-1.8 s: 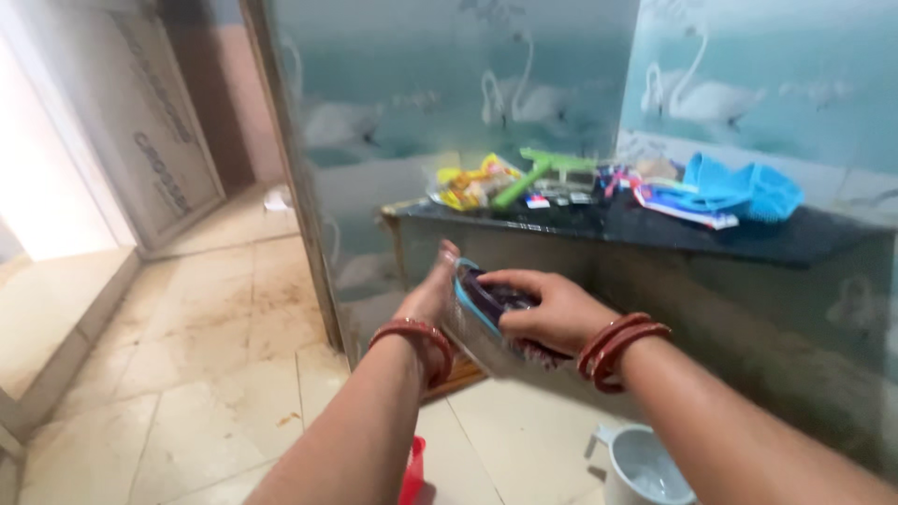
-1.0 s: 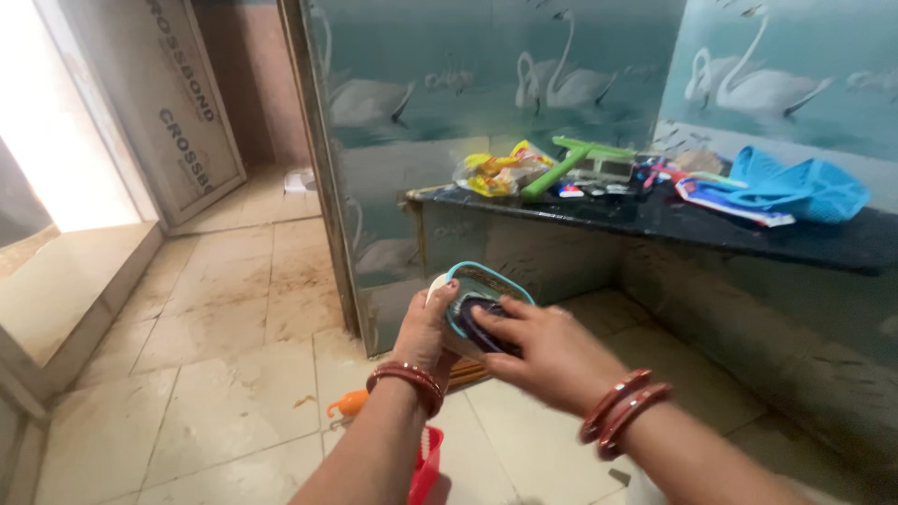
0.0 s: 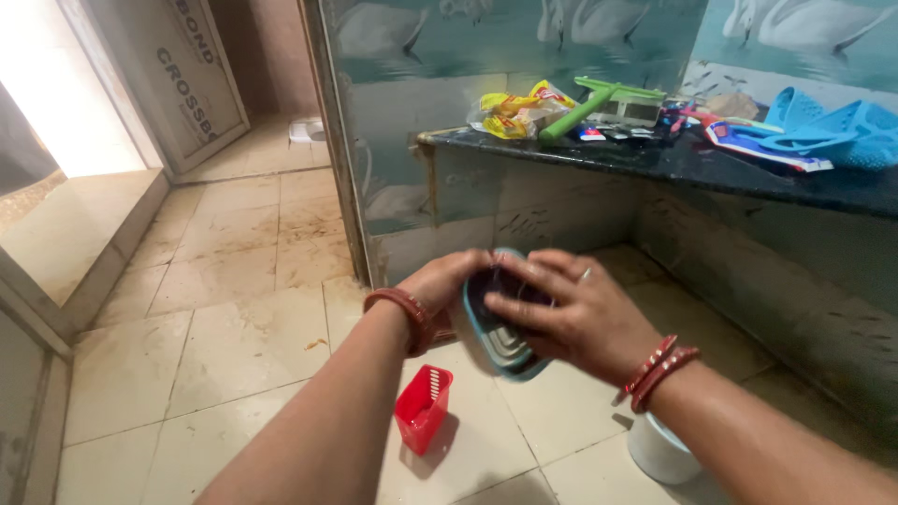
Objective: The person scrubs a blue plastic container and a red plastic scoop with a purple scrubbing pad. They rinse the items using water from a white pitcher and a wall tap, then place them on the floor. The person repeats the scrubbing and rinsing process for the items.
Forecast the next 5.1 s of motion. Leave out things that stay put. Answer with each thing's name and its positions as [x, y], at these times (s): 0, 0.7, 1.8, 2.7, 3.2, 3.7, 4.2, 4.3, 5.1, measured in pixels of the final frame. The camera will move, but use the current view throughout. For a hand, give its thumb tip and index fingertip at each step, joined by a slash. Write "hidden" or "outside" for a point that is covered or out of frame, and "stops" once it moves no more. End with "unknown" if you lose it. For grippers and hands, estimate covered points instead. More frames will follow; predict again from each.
blue and cream soap dish: [502, 323] [486, 282] [497, 268] [495, 287] [486, 267] [485, 271] [496, 304] [498, 299] [516, 280]
purple scrub brush with red bristles: [514, 306] [538, 315] [498, 288] [548, 291] [523, 330] [492, 305] [555, 303] [547, 299] [587, 304]
left hand: [487, 255]/[503, 264] [468, 246]/[466, 251] [467, 244]/[486, 251] [481, 253]/[496, 255] [475, 249]/[472, 239] [465, 241]/[476, 251] [479, 272]/[492, 273] [479, 270]/[493, 274] [509, 302]/[532, 284]
right hand: [525, 337]/[492, 301] [545, 354]/[519, 304] [495, 323]/[482, 274] [567, 331]/[526, 289] [497, 297]/[486, 292] [491, 341]/[472, 295] [546, 332]/[537, 282] [536, 313]/[538, 279] [590, 253]/[574, 267]

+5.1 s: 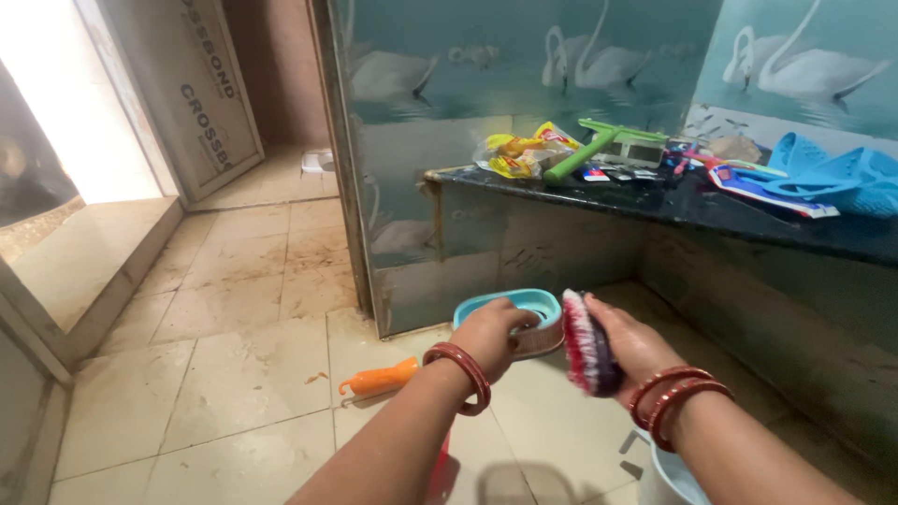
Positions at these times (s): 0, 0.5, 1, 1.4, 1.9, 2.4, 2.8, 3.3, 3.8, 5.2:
blue and cream soap dish: [516, 320] [530, 368] [451, 460] [451, 460] [451, 460] [505, 467] [507, 467] [508, 464] [519, 504] [526, 298]
purple scrub brush with red bristles: [589, 344] [604, 360] [573, 377] [557, 413] [558, 427] [571, 438] [574, 440] [582, 437] [586, 432] [507, 318]
left hand: [510, 341]/[533, 323] [537, 345]/[532, 306] [497, 364]/[504, 333] [487, 434]/[482, 405] [468, 466]/[466, 440] [492, 488]/[485, 448] outside [489, 501]/[479, 485] outside/[466, 484] [480, 268]/[497, 281]
right hand: [591, 293]/[575, 305] [590, 349]/[586, 347] [555, 372]/[556, 361] [523, 394]/[533, 403] [524, 411]/[532, 412] [534, 422]/[546, 421] [537, 426]/[550, 423] [544, 424]/[558, 418] [548, 421]/[561, 418] [503, 352]/[494, 300]

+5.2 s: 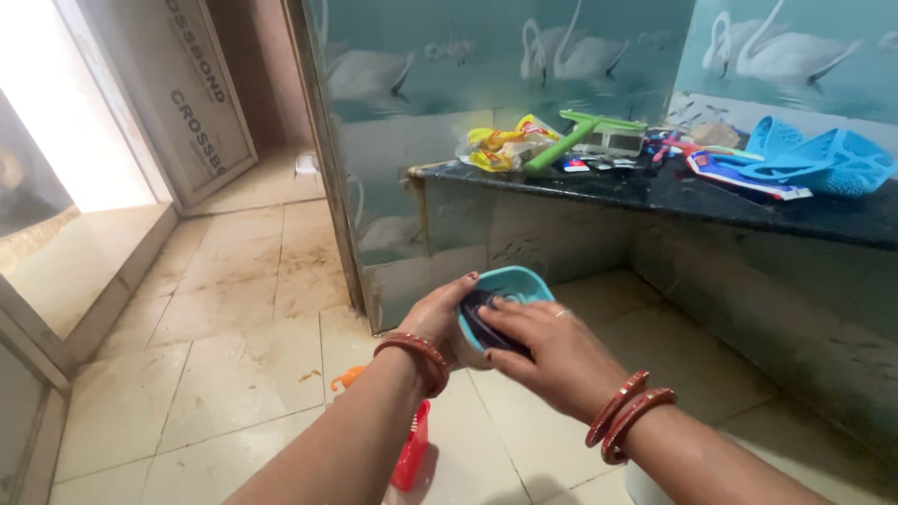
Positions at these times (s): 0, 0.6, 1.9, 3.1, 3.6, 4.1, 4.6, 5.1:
blue and cream soap dish: [505, 303] [515, 307] [485, 344] [487, 340] [500, 336] [490, 357] [494, 317] [486, 363]
purple scrub brush with red bristles: [491, 323] [513, 328] [512, 342] [524, 334] [512, 372] [523, 350] [517, 373] [548, 376]
left hand: [469, 275]/[487, 287] [485, 293]/[486, 286] [479, 318]/[477, 302] [481, 314]/[487, 302] [500, 320]/[498, 299] [507, 325]/[508, 323] [498, 309]/[498, 284] [481, 335]/[480, 324]
right hand: [488, 355]/[479, 306] [510, 343]/[509, 329] [520, 367]/[514, 332] [545, 378]/[516, 339] [514, 404]/[499, 371] [548, 383]/[529, 367] [515, 346]/[500, 342] [551, 343]/[543, 359]

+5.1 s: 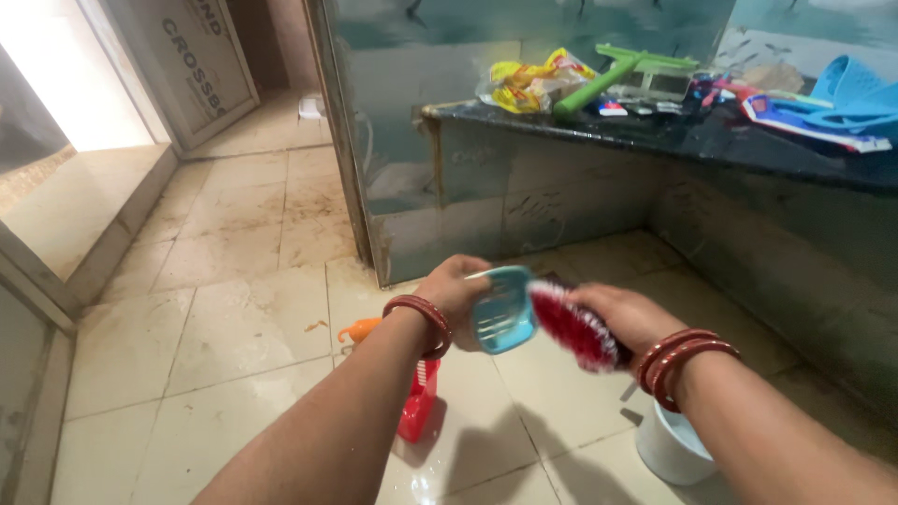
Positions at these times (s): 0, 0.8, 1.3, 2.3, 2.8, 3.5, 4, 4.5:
blue and cream soap dish: [501, 309] [536, 354] [583, 345] [561, 370] [584, 360] [580, 368] [573, 363] [553, 330]
purple scrub brush with red bristles: [575, 325] [573, 410] stops
white plastic mug: [676, 443] [676, 443] [695, 425] [732, 266] [763, 220] [732, 245] [716, 254] [675, 418]
left hand: [492, 279]/[490, 268] [494, 342]/[489, 345] [536, 346]/[541, 332] [554, 334]/[542, 313] [570, 333]/[545, 319] [554, 340]/[561, 323] [569, 336]/[563, 320] [526, 313]/[530, 287]
right hand: [570, 290]/[560, 307] [638, 405]/[639, 403] [707, 452]/[693, 436] [603, 324]/[598, 336] [626, 307]/[624, 319] [630, 311]/[637, 325] [604, 323]/[609, 334] [681, 396]/[680, 399]

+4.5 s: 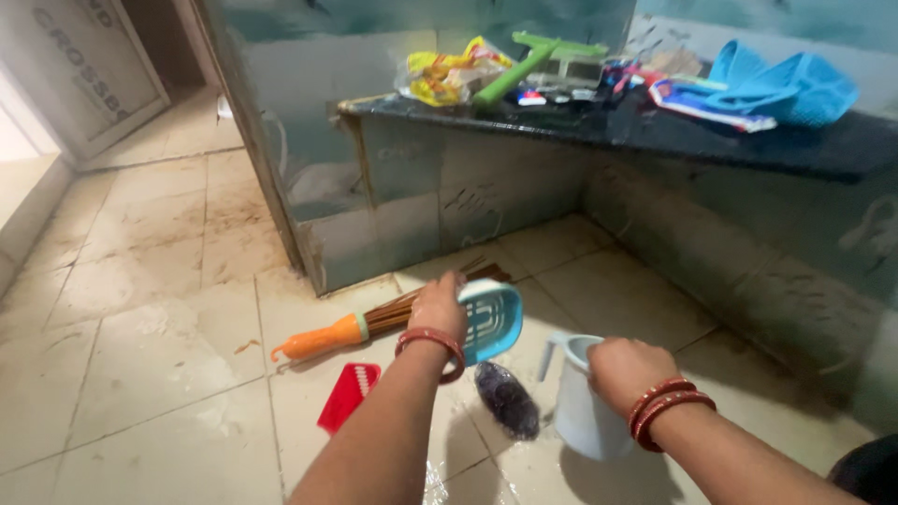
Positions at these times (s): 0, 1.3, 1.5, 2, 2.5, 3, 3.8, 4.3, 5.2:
blue and cream soap dish: [487, 321] [503, 306] [508, 307] [498, 259] [490, 335] [504, 332] [492, 310] [503, 346] [477, 333]
left hand: [459, 308]/[462, 281] [517, 287]/[487, 272] [520, 288]/[496, 276] [484, 237]/[474, 235] [473, 332]/[454, 294] [498, 298]/[481, 301] [475, 287]/[468, 294] [497, 299]/[483, 267] [483, 273]/[484, 262]
right hand: [606, 371]/[606, 374] [545, 290]/[537, 263] [544, 302]/[541, 288] [513, 300]/[502, 304] [545, 328]/[542, 314] [538, 301]/[541, 290] [522, 303]/[533, 314] [533, 298]/[526, 281] [507, 295]/[510, 269]

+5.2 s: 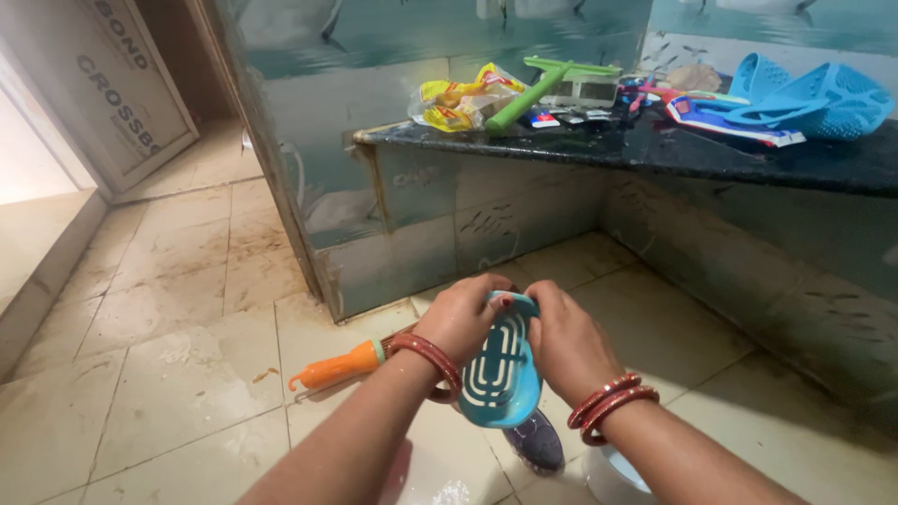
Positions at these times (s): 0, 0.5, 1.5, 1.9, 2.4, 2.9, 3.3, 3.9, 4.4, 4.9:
blue and cream soap dish: [500, 361] [494, 290] [474, 314] [529, 260] [495, 320] [511, 282] [510, 328] [518, 341] [506, 347] [521, 358]
white plastic mug: [617, 477] [617, 477] [617, 477] [617, 477] [617, 477] [617, 477] [617, 477] [625, 441] [580, 246] [580, 183]
left hand: [504, 298]/[505, 286] [480, 241]/[477, 243] [463, 240]/[470, 258] [517, 256]/[497, 238] [474, 281]/[487, 280] [477, 252]/[489, 248] [486, 301]/[489, 289] [526, 327]/[514, 305] [482, 315]/[476, 310] [526, 318]/[518, 304]
right hand: [529, 321]/[532, 293] [484, 301]/[491, 255] [481, 393]/[464, 357] [505, 299]/[504, 284] [529, 376]/[534, 361] [478, 339]/[484, 329] [572, 393]/[573, 351] [646, 407]/[623, 403] [537, 340]/[543, 348] [542, 322]/[557, 322]

